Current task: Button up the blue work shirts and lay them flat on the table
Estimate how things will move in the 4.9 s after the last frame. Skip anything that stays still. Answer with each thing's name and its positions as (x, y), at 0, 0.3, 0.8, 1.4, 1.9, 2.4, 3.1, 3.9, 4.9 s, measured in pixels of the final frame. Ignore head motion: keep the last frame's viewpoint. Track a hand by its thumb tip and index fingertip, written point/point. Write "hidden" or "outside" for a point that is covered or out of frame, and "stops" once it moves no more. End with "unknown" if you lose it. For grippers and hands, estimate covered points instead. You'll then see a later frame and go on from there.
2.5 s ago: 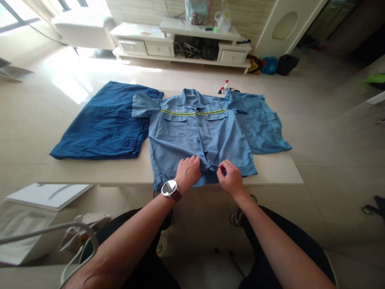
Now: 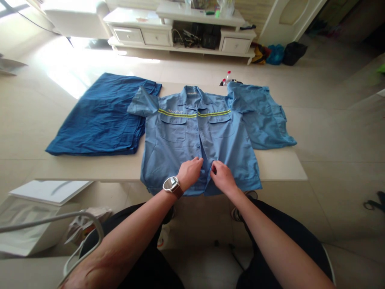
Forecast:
light blue work shirt with yellow stripe: (199, 135) (199, 135) (199, 134) (198, 135) (198, 136) (198, 136) (199, 137) (200, 143) (202, 145)
left hand: (197, 167)/(201, 167) (197, 167)/(200, 168) (200, 163)/(204, 165) (202, 162)/(205, 163) (211, 164)/(208, 165) (211, 161)/(207, 161) (209, 164)/(207, 161) (201, 182)/(202, 185) (201, 163)/(203, 163)
right hand: (213, 171)/(212, 172) (211, 169)/(212, 164) (207, 167)/(209, 163) (207, 163)/(208, 162) (208, 165)/(209, 163) (210, 162)/(210, 163) (212, 160)/(213, 162) (206, 172)/(199, 165) (211, 167)/(210, 165)

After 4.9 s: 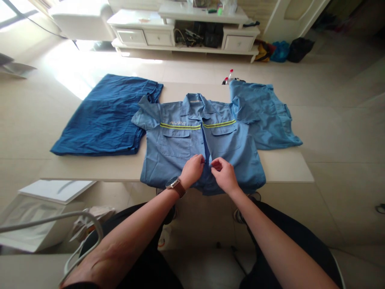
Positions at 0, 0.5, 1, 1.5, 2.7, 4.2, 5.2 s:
light blue work shirt with yellow stripe: (203, 145) (203, 148) (203, 149) (203, 149) (202, 148) (204, 153) (204, 153)
left hand: (202, 163)/(204, 164) (204, 163)/(207, 165) (205, 165)/(208, 166) (211, 165)/(210, 166) (208, 169)/(209, 163) (206, 160)/(209, 159) (207, 164)/(210, 161)
right hand: (212, 168)/(211, 165) (212, 170)/(213, 161) (211, 165)/(212, 160) (213, 166)/(210, 162) (213, 164)/(219, 160) (209, 162)/(208, 161) (211, 159)/(214, 162)

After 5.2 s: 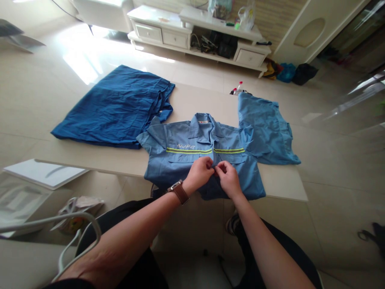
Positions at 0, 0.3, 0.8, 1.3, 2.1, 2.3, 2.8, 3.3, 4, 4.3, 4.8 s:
light blue work shirt with yellow stripe: (209, 159) (208, 160) (207, 168) (209, 167) (210, 169) stops
left hand: (210, 170)/(213, 168) (206, 172)/(210, 173) (208, 186)/(211, 189) (211, 164)/(212, 162) (211, 163)/(216, 162) (212, 164)/(217, 163) (217, 163)/(217, 163) stops

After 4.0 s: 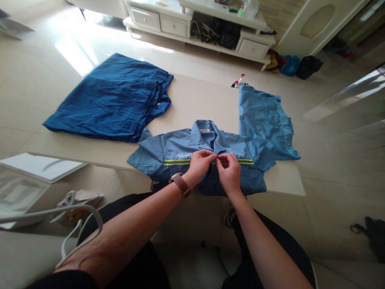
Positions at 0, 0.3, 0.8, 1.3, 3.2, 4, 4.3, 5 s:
light blue work shirt with yellow stripe: (211, 165) (211, 165) (211, 166) (211, 165) (204, 154) (200, 137) (206, 139) (200, 139)
right hand: (218, 158)/(218, 159) (219, 158)/(218, 159) (219, 158)/(218, 160) (220, 156)/(220, 160) (304, 94)/(307, 104) (246, 184)/(250, 193) (247, 183)/(248, 187) (246, 175)/(246, 178)

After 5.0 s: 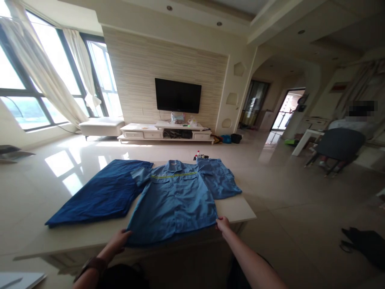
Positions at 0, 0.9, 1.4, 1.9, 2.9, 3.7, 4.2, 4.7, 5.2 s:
light blue work shirt with yellow stripe: (174, 197) (180, 211) (178, 205) (179, 209) (177, 205) (178, 208) (175, 205) (167, 202) (173, 205)
left hand: (132, 231)/(132, 233) (157, 236)/(158, 234) (183, 222)/(183, 218) (185, 220)/(184, 218) (186, 220)/(184, 217) (183, 217)/(184, 217) (182, 218)/(183, 219) (177, 216)/(179, 217) (177, 218)/(180, 218)
right hand: (215, 216)/(216, 219) (232, 259)/(230, 256) (219, 191)/(220, 193) (215, 183)/(216, 185) unknown

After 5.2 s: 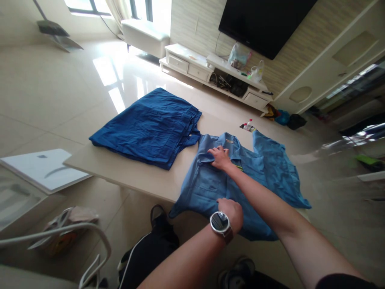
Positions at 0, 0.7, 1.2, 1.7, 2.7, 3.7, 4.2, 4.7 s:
light blue work shirt with yellow stripe: (226, 185) (226, 186) (226, 187) (224, 187) (224, 185) (224, 189) (223, 191) (236, 211)
left hand: (237, 213)/(235, 210) (234, 211)/(230, 203) (204, 190)/(202, 186) (198, 185)/(193, 184) (196, 180)/(190, 179) unknown
right hand: (213, 161)/(209, 155) (207, 155)/(205, 157) (197, 160)/(195, 160) (203, 161)/(200, 159) (200, 147)/(200, 143) (259, 250)/(260, 249) (249, 247)/(248, 242) (275, 253)/(275, 258)

